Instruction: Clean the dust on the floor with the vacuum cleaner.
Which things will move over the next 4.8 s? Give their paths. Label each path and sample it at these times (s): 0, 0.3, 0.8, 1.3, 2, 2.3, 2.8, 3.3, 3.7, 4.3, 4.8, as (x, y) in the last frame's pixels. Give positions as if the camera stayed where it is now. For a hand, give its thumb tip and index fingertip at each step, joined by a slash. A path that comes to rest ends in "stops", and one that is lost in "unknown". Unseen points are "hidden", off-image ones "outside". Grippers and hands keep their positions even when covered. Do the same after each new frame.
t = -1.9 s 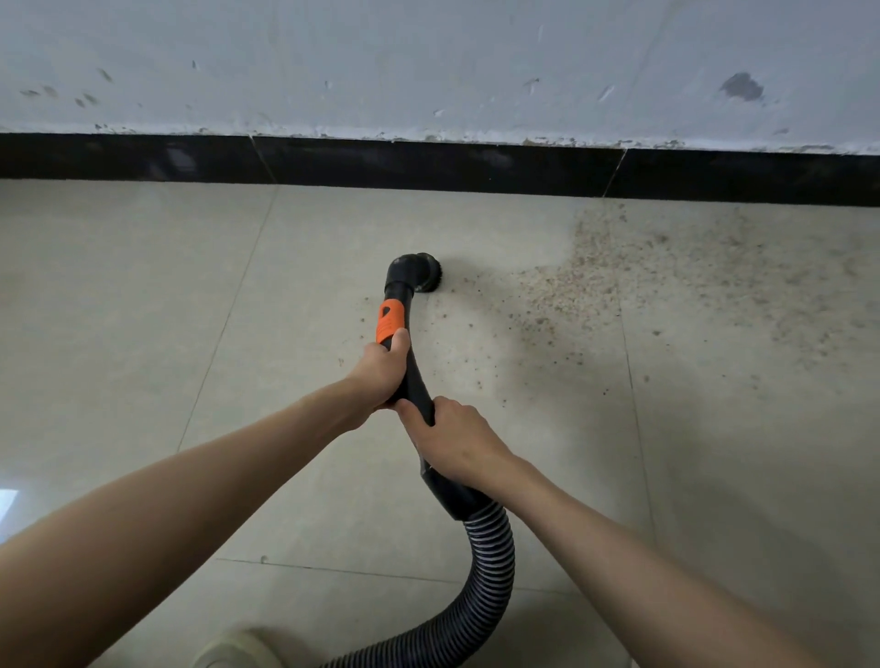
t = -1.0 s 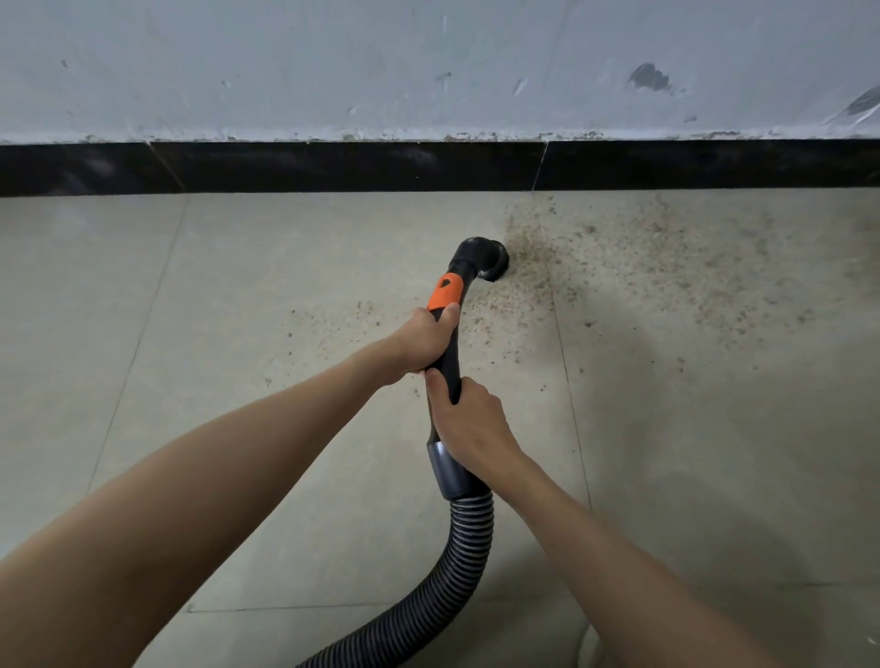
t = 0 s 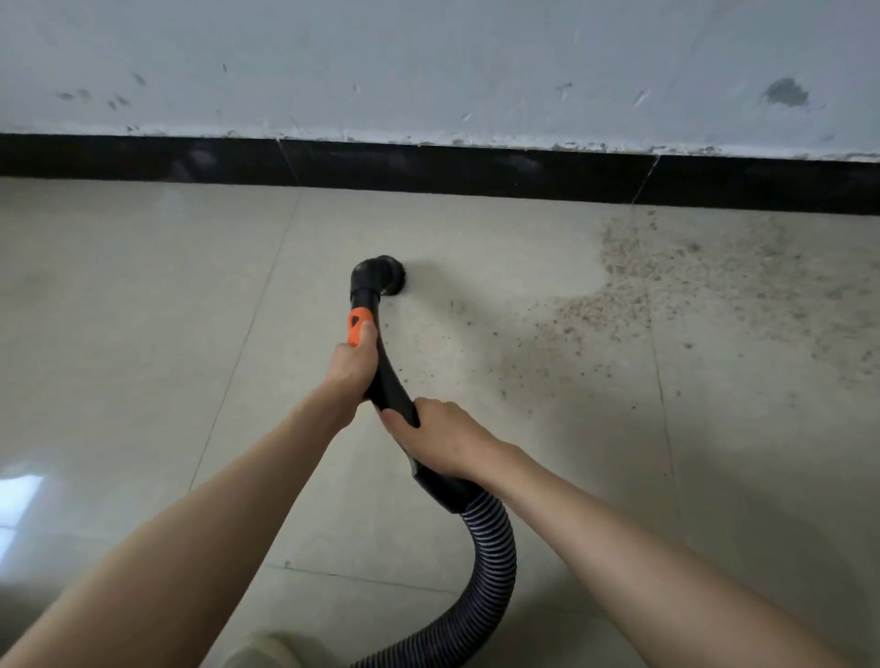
black and orange vacuum wand with ribbed hose: (389, 390) (370, 412) (412, 414) (472, 415) (541, 391) (508, 369) (388, 425) (427, 458) (485, 463) (562, 460) (401, 449)
left hand: (368, 312)/(370, 347) (347, 355)/(359, 381) (396, 355)/(407, 383) (464, 351)/(467, 382) (551, 333)/(544, 361) (515, 304)/(508, 334) (359, 342)/(365, 377) (389, 369)/(397, 408) (463, 368)/(463, 407) (550, 363)/(538, 396) (364, 374)/(367, 400)
right hand: (380, 407)/(408, 438) (360, 429)/(389, 453) (398, 425)/(419, 453) (457, 422)/(468, 451) (532, 393)/(529, 425) (495, 383)/(500, 416) (400, 455)/(434, 480) (442, 501)/(470, 511) (501, 511)/(536, 540) (567, 497)/(587, 530) (413, 486)/(452, 510)

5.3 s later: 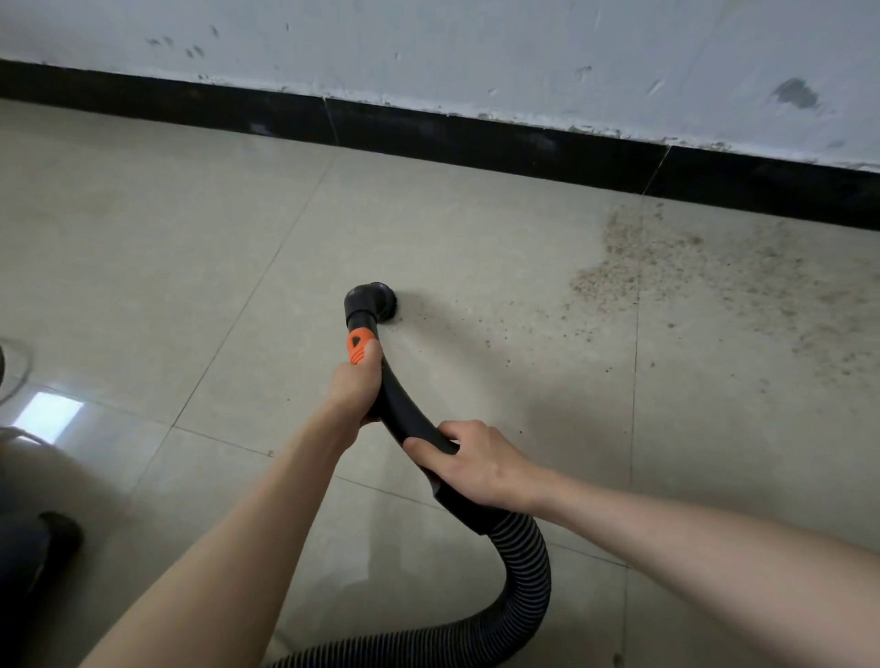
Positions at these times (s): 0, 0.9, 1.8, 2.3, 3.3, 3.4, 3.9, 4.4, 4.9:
black and orange vacuum wand with ribbed hose: (397, 408) (479, 411) (480, 393) (383, 414) (494, 443) (497, 436) (438, 450) (479, 454) (459, 485)
left hand: (373, 341)/(378, 371) (472, 338)/(478, 370) (474, 319)/(472, 351) (352, 354)/(360, 386) (479, 369)/(483, 400) (485, 360)/(487, 392) (419, 381)/(422, 405) (453, 387)/(460, 409) (433, 415)/(443, 440)
right hand: (401, 435)/(431, 463) (474, 428)/(487, 478) (471, 402)/(484, 444) (377, 431)/(415, 463) (481, 454)/(500, 503) (482, 442)/(504, 488) (436, 468)/(472, 512) (476, 472)/(513, 516) (470, 515)/(509, 566)

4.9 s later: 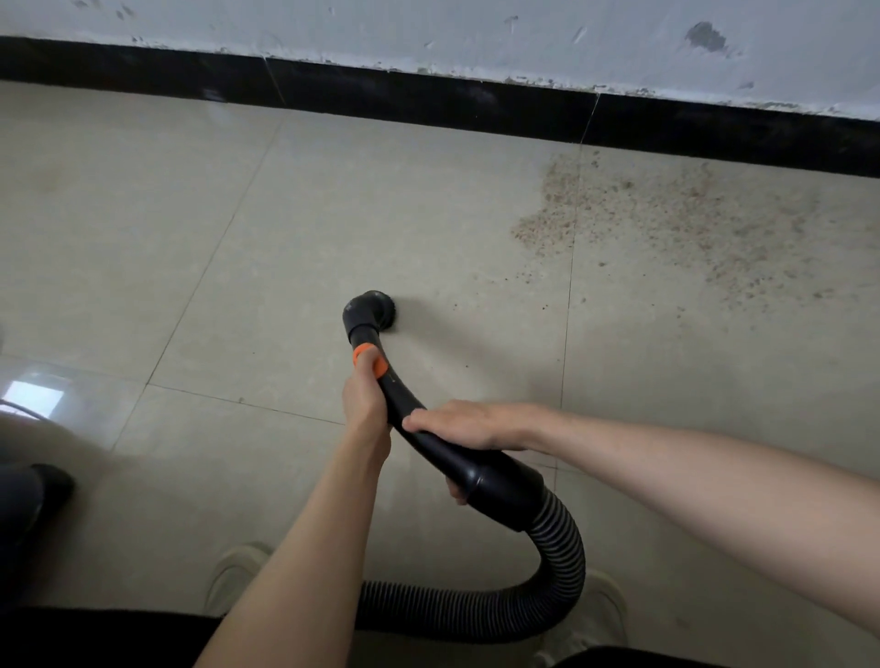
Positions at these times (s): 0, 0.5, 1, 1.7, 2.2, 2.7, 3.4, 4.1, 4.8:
black and orange vacuum wand with ribbed hose: (400, 404) (460, 407) (506, 399) (515, 438) (500, 376) (530, 377) (558, 370) (518, 375) (597, 397)
left hand: (379, 350)/(389, 371) (449, 359)/(449, 381) (497, 334)/(496, 362) (488, 366)/(494, 395) (475, 315)/(480, 336) (512, 319)/(512, 351) (553, 313)/(551, 346) (506, 307)/(510, 340) (606, 322)/(600, 357)
right hand: (405, 422)/(439, 460) (447, 408)/(458, 434) (494, 384)/(509, 421) (492, 410)/(517, 454) (480, 357)/(496, 389) (517, 366)/(527, 401) (549, 356)/(552, 393) (520, 389)/(531, 432) (586, 411)/(587, 454)

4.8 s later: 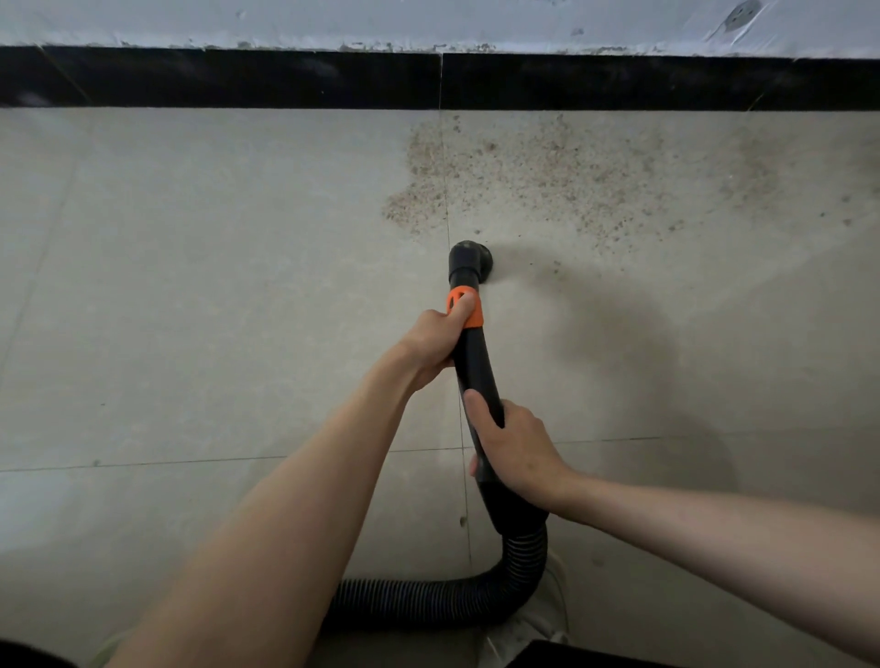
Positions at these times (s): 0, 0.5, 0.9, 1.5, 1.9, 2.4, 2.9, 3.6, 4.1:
black and orange vacuum wand with ribbed hose: (476, 372) (421, 396) (436, 431) (441, 383) (417, 321) (410, 285) (437, 173) (356, 152) (384, 202)
left hand: (473, 293)/(475, 330) (405, 324)/(415, 356) (446, 352)/(438, 383) (441, 300)/(437, 333) (417, 254)/(404, 286) (400, 205)/(393, 248) (425, 103)/(419, 158) (332, 71)/(350, 125) (363, 145)/(374, 180)
right hand: (464, 390)/(474, 432) (420, 416)/(435, 454) (426, 460)/(426, 512) (435, 396)/(429, 421) (403, 331)/(403, 362) (407, 311)/(425, 335) (455, 213)/(480, 216) (405, 208)/(432, 238) (392, 237)/(425, 235)

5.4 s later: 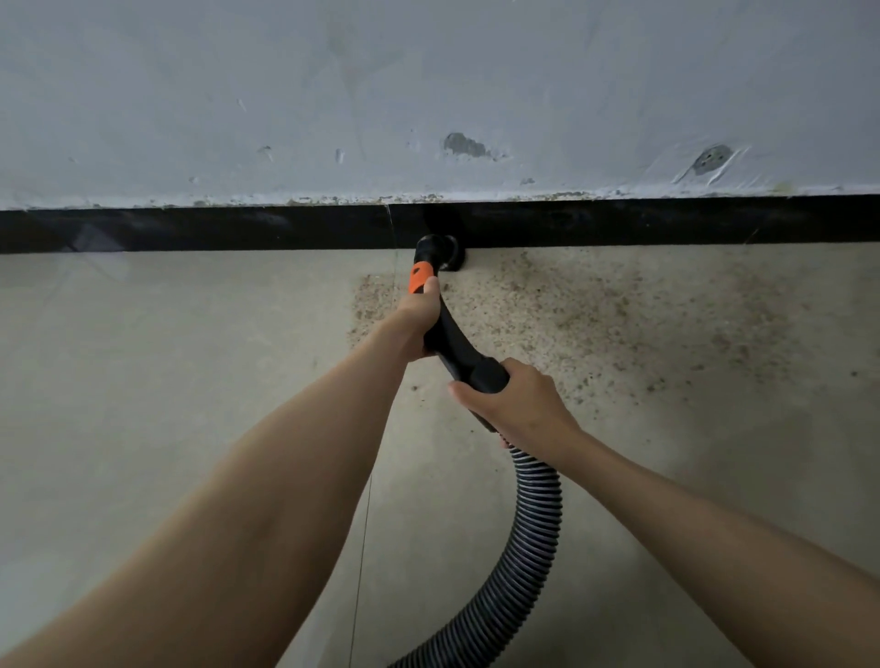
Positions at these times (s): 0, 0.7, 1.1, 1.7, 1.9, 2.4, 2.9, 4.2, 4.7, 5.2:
black and orange vacuum wand with ribbed hose: (451, 342) (367, 327) (332, 368) (386, 364) (415, 365) (421, 356) (323, 371) (449, 400) (327, 390) (296, 424)
left hand: (434, 278)/(434, 309) (351, 265)/(355, 294) (319, 295)/(331, 330) (382, 293)/(387, 327) (418, 295)/(419, 332) (420, 286)/(419, 321) (311, 306)/(324, 340) (452, 320)/(448, 359) (312, 312)/(320, 348) (273, 347)/(279, 386)
right hand: (446, 382)/(482, 392) (363, 360)/(398, 374) (314, 400)/(355, 416) (371, 373)/(393, 414) (402, 377)/(419, 415) (406, 365)/(419, 399) (317, 386)/(340, 417) (439, 413)/(449, 450) (316, 404)/(341, 440) (282, 434)/(309, 471)

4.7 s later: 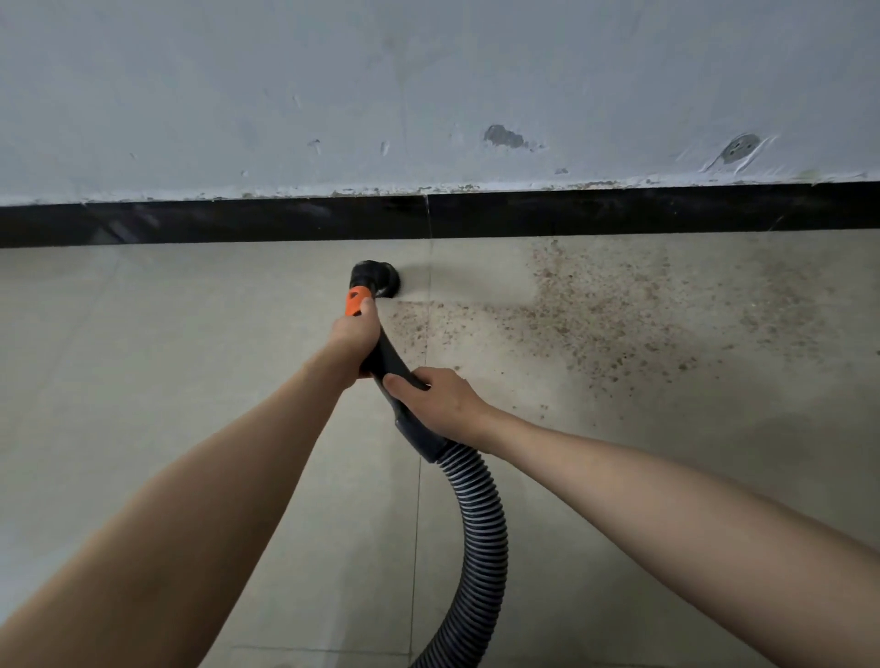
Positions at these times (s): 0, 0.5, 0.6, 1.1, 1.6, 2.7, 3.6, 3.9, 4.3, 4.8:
black and orange vacuum wand with ribbed hose: (388, 364) (363, 393) (359, 405) (360, 390) (415, 389) (450, 369) (361, 404) (397, 447) (439, 443) (507, 435)
left hand: (370, 293)/(372, 328) (336, 324)/(338, 362) (329, 336)/(329, 376) (338, 325)/(338, 367) (403, 317)/(400, 354) (446, 304)/(429, 334) (353, 342)/(356, 374) (388, 371)/(386, 408) (434, 365)/(419, 398) (513, 352)/(485, 381)
right hand: (384, 374)/(408, 405) (359, 398)/(384, 432) (352, 410)/(376, 447) (343, 393)/(359, 424) (402, 392)/(417, 430) (444, 369)/(450, 415) (349, 411)/(372, 454) (385, 458)/(410, 506) (427, 456)/(452, 505) (497, 442)/(508, 490)

